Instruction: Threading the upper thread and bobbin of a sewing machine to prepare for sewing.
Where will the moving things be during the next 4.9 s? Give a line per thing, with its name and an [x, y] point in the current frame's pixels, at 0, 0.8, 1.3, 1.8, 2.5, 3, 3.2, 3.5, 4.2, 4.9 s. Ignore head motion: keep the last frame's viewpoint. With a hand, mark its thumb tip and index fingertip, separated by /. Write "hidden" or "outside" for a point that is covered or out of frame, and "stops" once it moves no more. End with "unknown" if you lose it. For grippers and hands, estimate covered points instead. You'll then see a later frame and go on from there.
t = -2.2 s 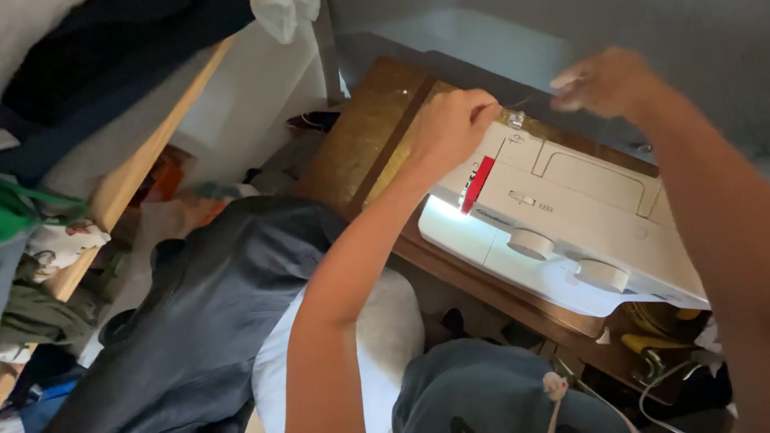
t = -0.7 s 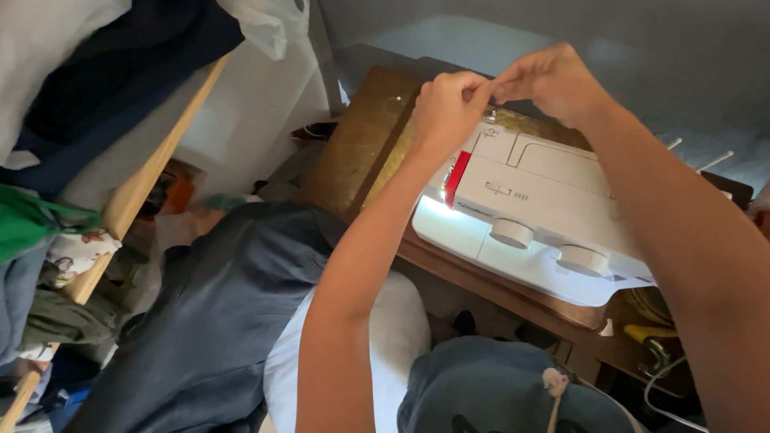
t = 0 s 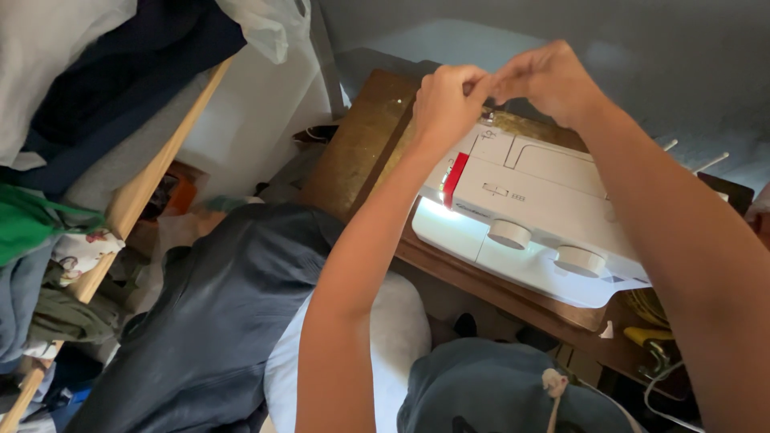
thin pale sewing thread: [491, 87] [486, 117] [504, 129] [548, 186] [634, 173] [675, 192] [680, 202] [678, 212] [673, 211] [656, 205]
left hand: [490, 82]/[489, 98] [444, 143]/[461, 148] [494, 155]/[495, 173] [556, 201]/[556, 200] [590, 172]/[597, 174] [630, 195]/[633, 197] [635, 197]/[633, 202] [634, 198]/[639, 204] [630, 196]/[628, 203] [621, 191]/[621, 201]
right hand: [491, 90]/[491, 89] [491, 107]/[494, 106] [499, 108]/[500, 110] [534, 176]/[530, 176] [668, 174]/[675, 167] [713, 192]/[713, 193] [730, 214]/[723, 217] [715, 230]/[716, 234] [726, 240]/[705, 233] [714, 235]/[692, 228]

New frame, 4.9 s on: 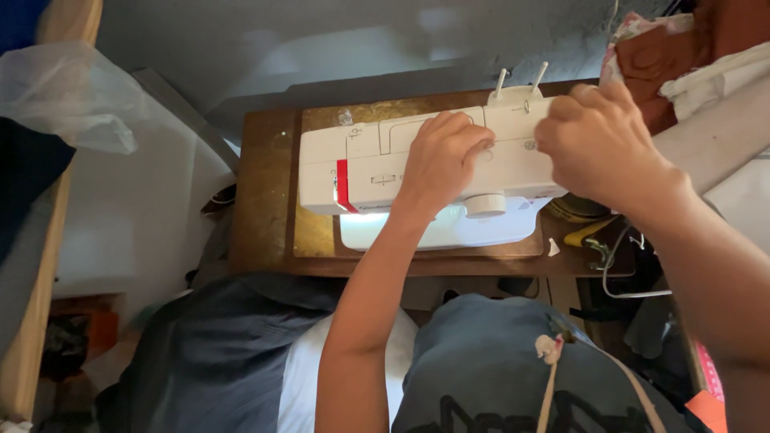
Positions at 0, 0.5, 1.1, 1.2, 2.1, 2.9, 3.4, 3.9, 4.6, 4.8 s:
thin pale sewing thread: [515, 137] [524, 136] [511, 136] [510, 135] [470, 111] [416, 102] [413, 95] [414, 96] [424, 98] [427, 96]
left hand: [482, 138]/[488, 147] [475, 139]/[485, 147] [481, 136]/[485, 142] [480, 136]/[484, 141] [388, 106]/[391, 109] [333, 104]/[340, 114] [341, 100]/[339, 110] [345, 105]/[342, 113] [351, 99]/[359, 106] [365, 94]/[369, 98]
right hand: [569, 141]/[551, 142] [595, 127]/[567, 134] [541, 128]/[540, 129] [540, 127]/[539, 129] [563, 109]/[559, 114] [569, 133]/[571, 137] [560, 136]/[563, 135] stops

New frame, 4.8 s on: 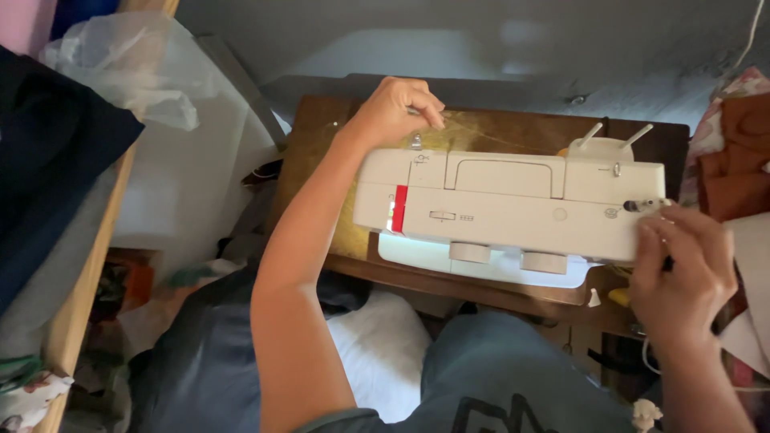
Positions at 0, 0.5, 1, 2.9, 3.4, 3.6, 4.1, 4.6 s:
thin pale sewing thread: [505, 140] [475, 145] [517, 127] hidden hidden hidden hidden [477, 154]
small clear bobbin: [651, 206] [639, 213] [597, 225] stops
left hand: [437, 121]/[441, 128] [436, 121]/[437, 127] [480, 106]/[468, 110] unknown
right hand: [652, 220]/[650, 218] [645, 223]/[641, 221] [598, 369]/[617, 357] [458, 365]/[463, 363] [458, 367]/[463, 364] [454, 362]/[459, 360] [454, 364]/[457, 360] [454, 348]/[462, 343]

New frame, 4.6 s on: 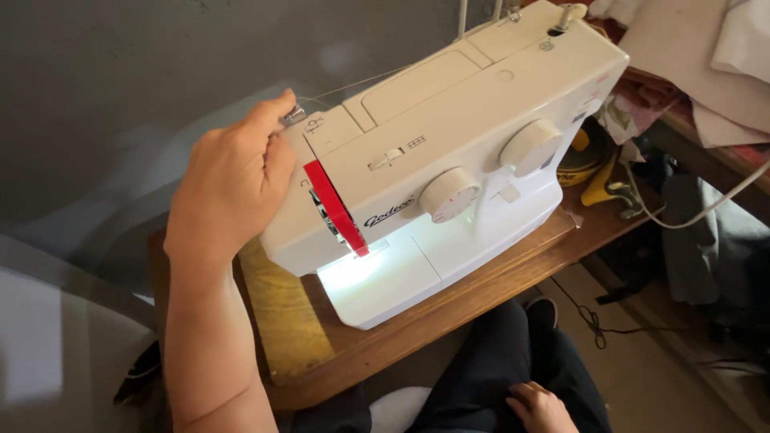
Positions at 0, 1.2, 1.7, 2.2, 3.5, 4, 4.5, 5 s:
right hand: [507, 400]/[508, 388] [605, 34]/[595, 45] unknown

